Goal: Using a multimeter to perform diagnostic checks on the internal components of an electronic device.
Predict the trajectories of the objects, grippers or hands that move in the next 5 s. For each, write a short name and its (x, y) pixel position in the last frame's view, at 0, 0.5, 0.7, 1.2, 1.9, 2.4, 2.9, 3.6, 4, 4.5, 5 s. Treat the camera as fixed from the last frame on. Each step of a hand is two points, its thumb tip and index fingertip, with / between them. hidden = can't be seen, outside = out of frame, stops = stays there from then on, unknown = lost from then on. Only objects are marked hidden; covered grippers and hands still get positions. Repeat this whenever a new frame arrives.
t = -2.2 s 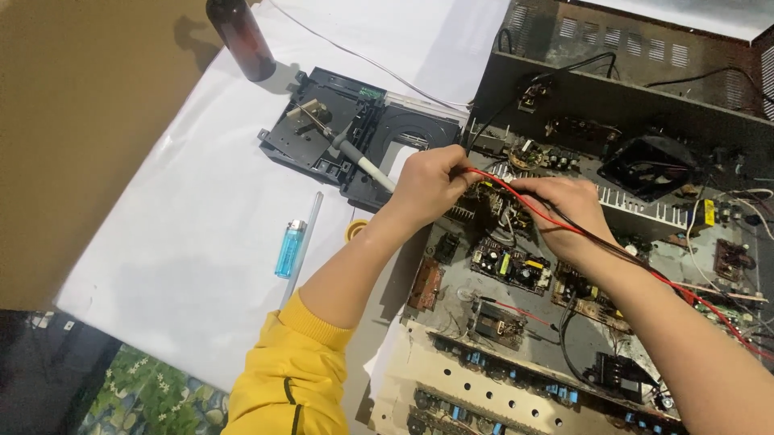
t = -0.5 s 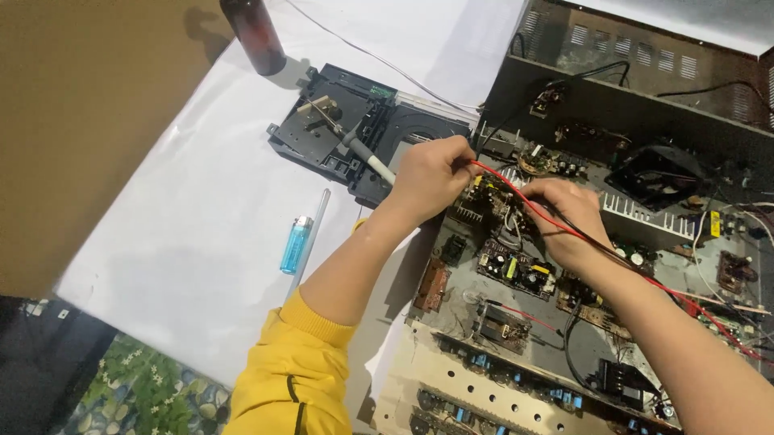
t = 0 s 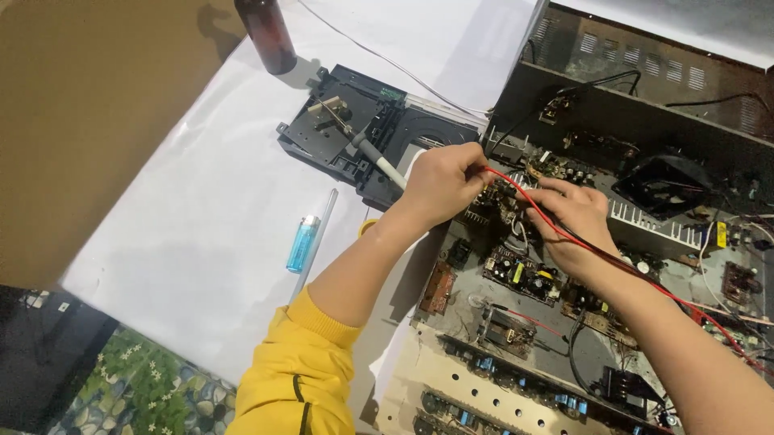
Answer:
black multimeter probe with lead: (541, 209) hidden hidden hidden (530, 209) (527, 211) (528, 211) (527, 208) stops
right hand: (531, 209)/(523, 195) (519, 220)/(513, 207) (523, 227)/(511, 210) (517, 223)/(509, 210) (527, 210)/(520, 201) stops

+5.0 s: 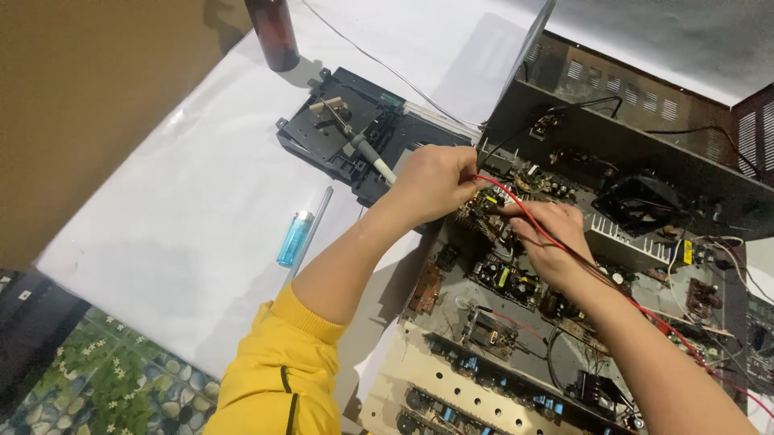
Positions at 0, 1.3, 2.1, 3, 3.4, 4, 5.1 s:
red multimeter probe with lead: (478, 178) (476, 182) (475, 189) (482, 194) stops
left hand: (480, 184)/(468, 184) (480, 184)/(470, 183) (474, 191)/(469, 188) (481, 202)/(476, 195) (481, 201)/(475, 197) (483, 204)/(476, 197) (486, 205)/(482, 198)

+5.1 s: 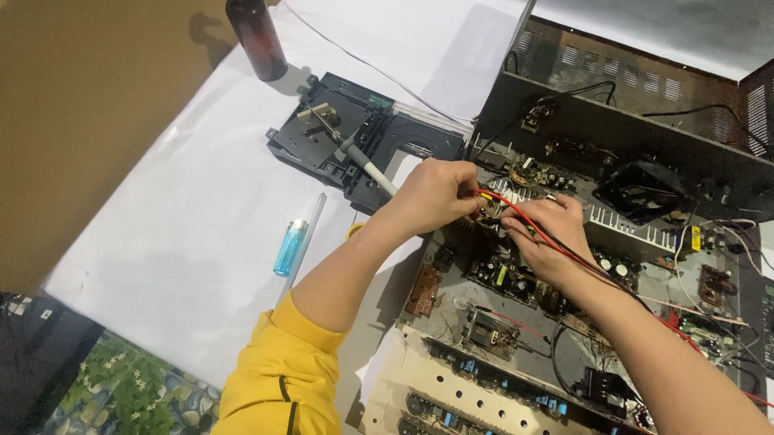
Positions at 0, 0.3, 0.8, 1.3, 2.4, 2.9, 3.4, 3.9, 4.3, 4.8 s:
red multimeter probe with lead: (479, 193) (480, 192) (493, 203) (490, 206) (496, 216) stops
left hand: (479, 203)/(474, 196) (479, 204)/(474, 196) (491, 211)/(483, 205) (488, 209)/(484, 210) (493, 216)/(485, 220) stops

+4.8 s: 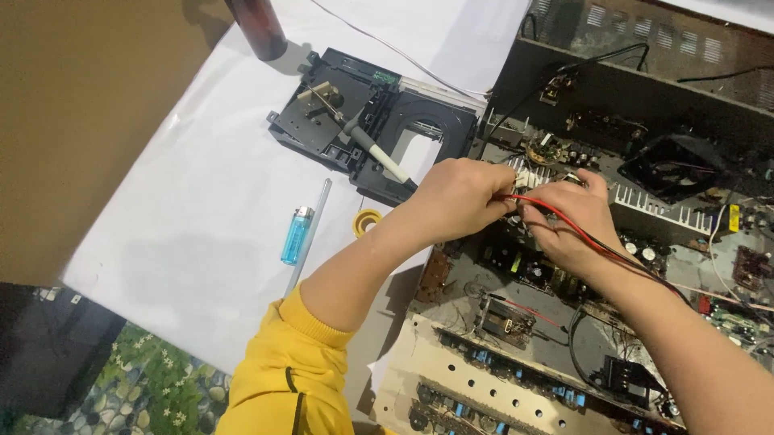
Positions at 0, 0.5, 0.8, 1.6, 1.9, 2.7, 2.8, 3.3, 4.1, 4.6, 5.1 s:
red multimeter probe with lead: (508, 197) (512, 199) (508, 202) (512, 201) (511, 203) (508, 208) (507, 210) (493, 220) stops
black multimeter probe with lead: (536, 208) (543, 207) (540, 209) (542, 208) (542, 208) (535, 217) (536, 219) (515, 228) stops
left hand: (503, 200)/(500, 198) (505, 202)/(503, 201) (501, 203)/(499, 204) (507, 206)/(505, 203) (505, 207)/(503, 204) (502, 213)/(500, 206) (503, 215)/(502, 208) (486, 229)/(488, 219) (484, 227)/(487, 217) (486, 230)/(491, 219) (489, 233)/(492, 221)
right hand: (523, 205)/(524, 206) (526, 203)/(525, 207) (522, 206)/(524, 209) (523, 206)/(523, 206) (524, 206)/(524, 206) (516, 213)/(516, 213) (519, 216)/(517, 219) (506, 233)/(506, 234) (503, 231)/(505, 236) stops

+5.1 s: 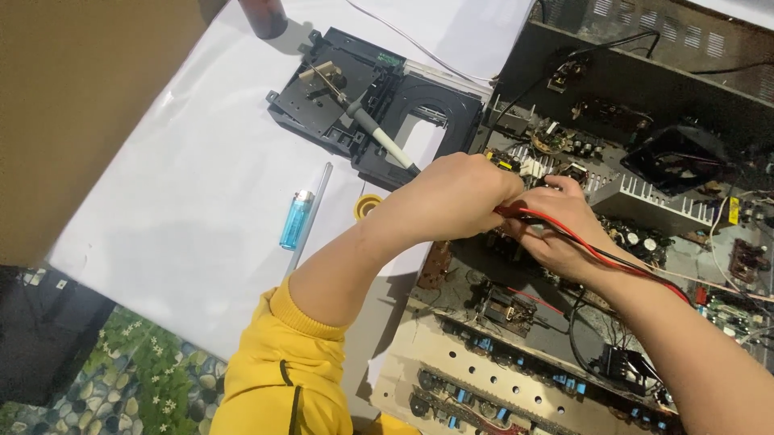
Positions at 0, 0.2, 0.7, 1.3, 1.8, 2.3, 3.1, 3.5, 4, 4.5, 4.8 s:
red multimeter probe with lead: (502, 210) (502, 211) (501, 202) (524, 200) (487, 234) (493, 239) (486, 235) stops
black multimeter probe with lead: (524, 217) (524, 218) (536, 213) (556, 200) (549, 220) (556, 226) (529, 225) (530, 225) (525, 223) stops
left hand: (495, 220)/(498, 208) (497, 219)/(498, 208) (495, 212)/(498, 201) (524, 211)/(517, 202) (499, 247)/(492, 239) (502, 246)/(494, 236) (491, 237)/(483, 235) (493, 238)/(482, 232) stops
right hand: (504, 218)/(511, 223) (505, 219)/(512, 223) (520, 213)/(518, 218) (544, 204)/(541, 211) (530, 229)/(532, 227) (532, 238)/(540, 240) (536, 228)/(537, 224) (533, 226)/(536, 228) (530, 227)/(533, 223) stops

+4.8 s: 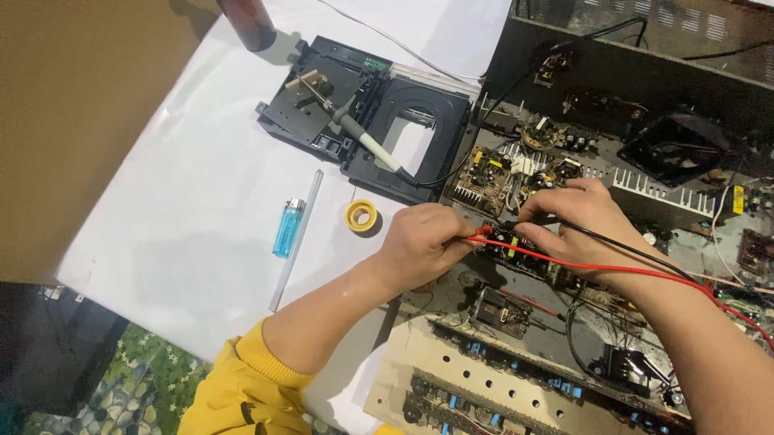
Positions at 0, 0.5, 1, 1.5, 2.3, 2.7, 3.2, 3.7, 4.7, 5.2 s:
left hand: (484, 242)/(468, 239) (482, 243)/(472, 238) (480, 240)/(475, 236) (482, 244)/(481, 237) (483, 245)/(483, 235) (485, 245)/(486, 233) (484, 247)/(484, 238) stops
right hand: (519, 228)/(522, 227) (517, 229)/(521, 228) (517, 228)/(523, 228) (517, 226)/(521, 226) (524, 226)/(518, 226) (538, 218)/(533, 225) (530, 227)/(526, 226) (524, 230)/(523, 230) stops

